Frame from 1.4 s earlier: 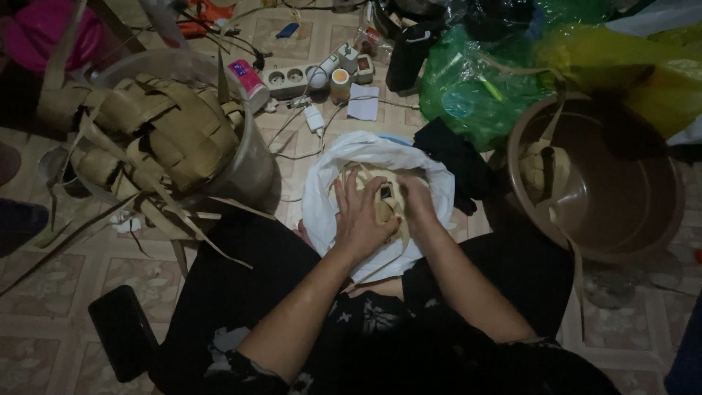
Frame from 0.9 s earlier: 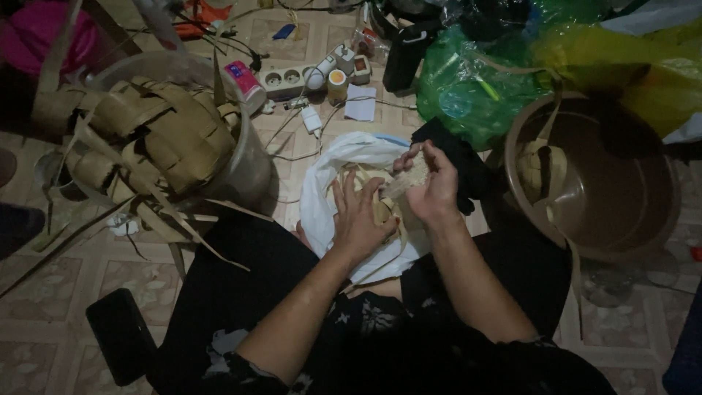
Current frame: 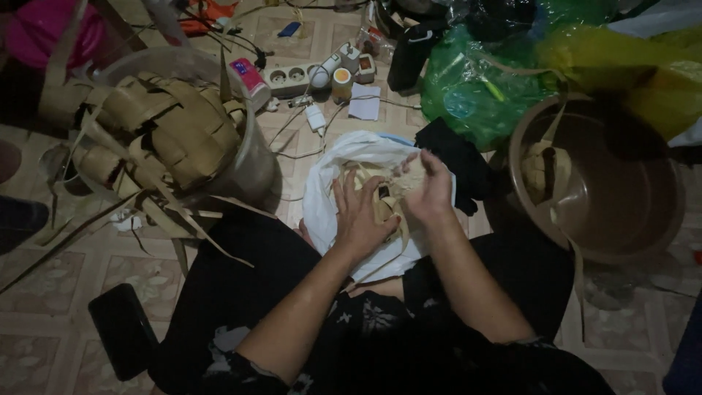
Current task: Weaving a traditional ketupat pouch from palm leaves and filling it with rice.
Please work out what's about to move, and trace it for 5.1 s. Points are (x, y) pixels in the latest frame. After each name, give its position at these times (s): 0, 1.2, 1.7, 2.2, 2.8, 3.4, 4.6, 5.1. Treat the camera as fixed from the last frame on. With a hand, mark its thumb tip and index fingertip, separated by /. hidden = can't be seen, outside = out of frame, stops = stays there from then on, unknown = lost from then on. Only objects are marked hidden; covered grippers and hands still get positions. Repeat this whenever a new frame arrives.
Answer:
right hand: (422, 153)/(417, 154) (432, 139)/(418, 148) (396, 180)/(390, 186) (420, 146)/(411, 150) (392, 177)/(391, 177) (420, 144)/(409, 155) (414, 149)/(403, 158) (396, 177)/(386, 187)

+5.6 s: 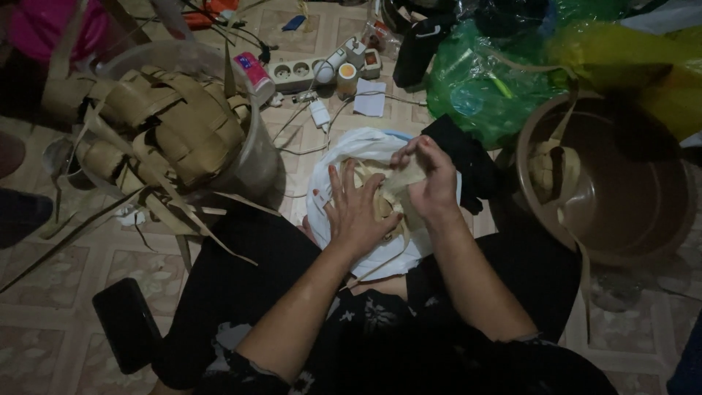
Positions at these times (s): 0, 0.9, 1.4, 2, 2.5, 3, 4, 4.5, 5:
right hand: (423, 143)/(412, 152) (425, 142)/(417, 148) (406, 164)/(402, 167) (424, 146)/(418, 148) (397, 197)/(398, 193) (402, 183)/(403, 183) (422, 155)/(419, 160) (408, 167)/(397, 171) (430, 152)/(425, 154)

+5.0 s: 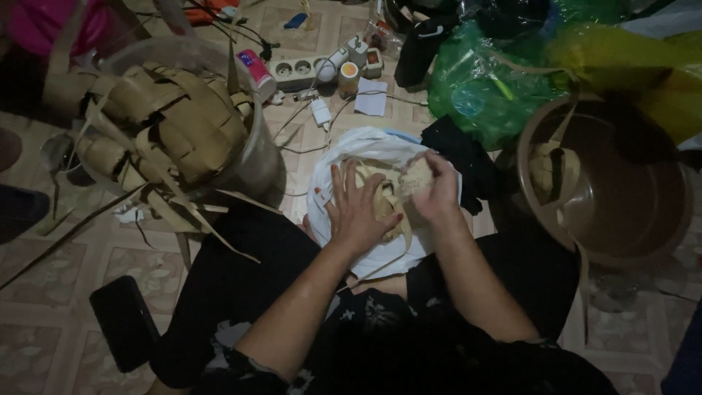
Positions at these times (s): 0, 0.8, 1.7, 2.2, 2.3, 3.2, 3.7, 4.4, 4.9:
right hand: (431, 152)/(425, 154) (394, 180)/(384, 188) (423, 146)/(405, 158) (420, 164)/(415, 164) (431, 150)/(425, 154) (398, 177)/(391, 183) (425, 147)/(413, 158) (419, 159)/(411, 163) (417, 151)/(409, 159)

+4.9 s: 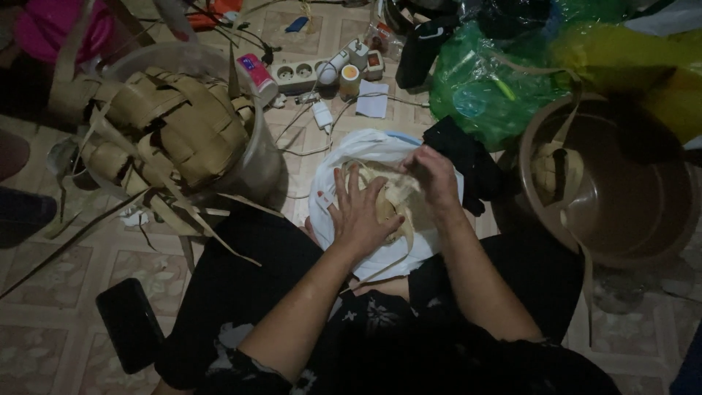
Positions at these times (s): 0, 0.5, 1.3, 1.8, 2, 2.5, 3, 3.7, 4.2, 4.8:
right hand: (419, 154)/(412, 161) (401, 179)/(393, 182) (409, 164)/(398, 171) (423, 162)/(417, 165) (402, 170)/(401, 168) (383, 206)/(389, 202) (376, 207)/(382, 207) (405, 198)/(398, 192) (384, 195)/(383, 192) (388, 174)/(391, 176)

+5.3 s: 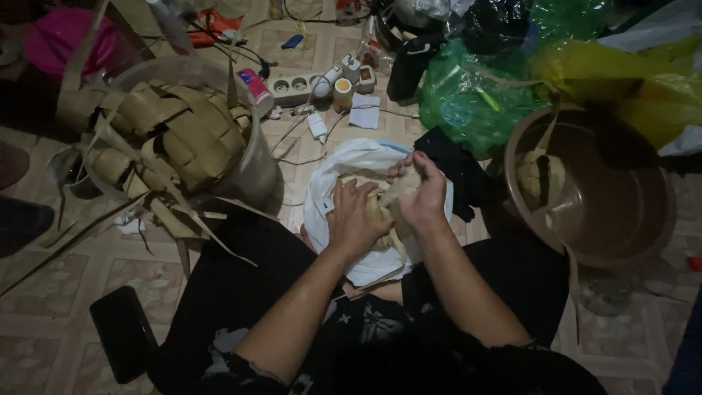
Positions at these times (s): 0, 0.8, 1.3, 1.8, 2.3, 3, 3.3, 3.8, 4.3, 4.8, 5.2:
right hand: (419, 153)/(410, 164) (413, 177)/(405, 176) (414, 156)/(399, 165) (393, 183)/(390, 183) (416, 155)/(409, 161) (403, 179)/(394, 180) (424, 152)/(410, 156) (397, 169)/(393, 169) (416, 169)/(408, 169) (412, 161)/(397, 166) (378, 188)/(375, 186)

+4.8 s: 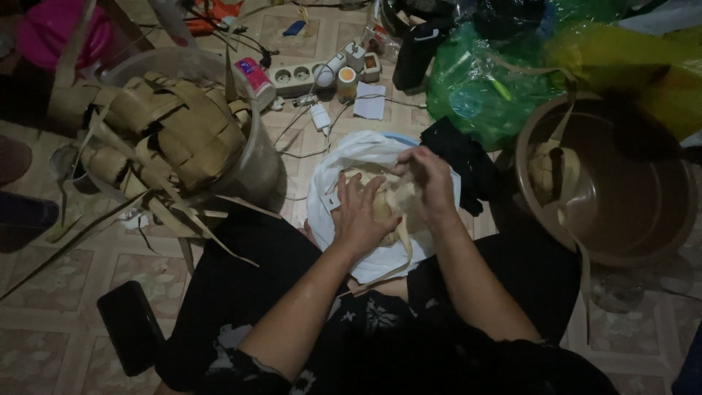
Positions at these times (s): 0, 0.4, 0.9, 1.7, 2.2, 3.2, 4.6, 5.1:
woven palm-leaf ketupat pouch: (380, 204) (381, 205) (380, 202) (388, 207) (392, 211) (395, 199) (407, 188) (405, 188)
left hand: (400, 217)/(382, 179) (400, 216)/(380, 180) (401, 215)/(379, 178) (394, 251)/(378, 180) (381, 226)/(384, 192) (414, 224)/(372, 163) (431, 216)/(396, 153) (434, 214)/(396, 153)
right hand: (418, 154)/(402, 159) (383, 181)/(380, 178) (403, 171)/(397, 166) (383, 208)/(390, 195) (384, 221)/(394, 200) (414, 189)/(410, 190) (417, 199)/(406, 201) (415, 192)/(404, 196)

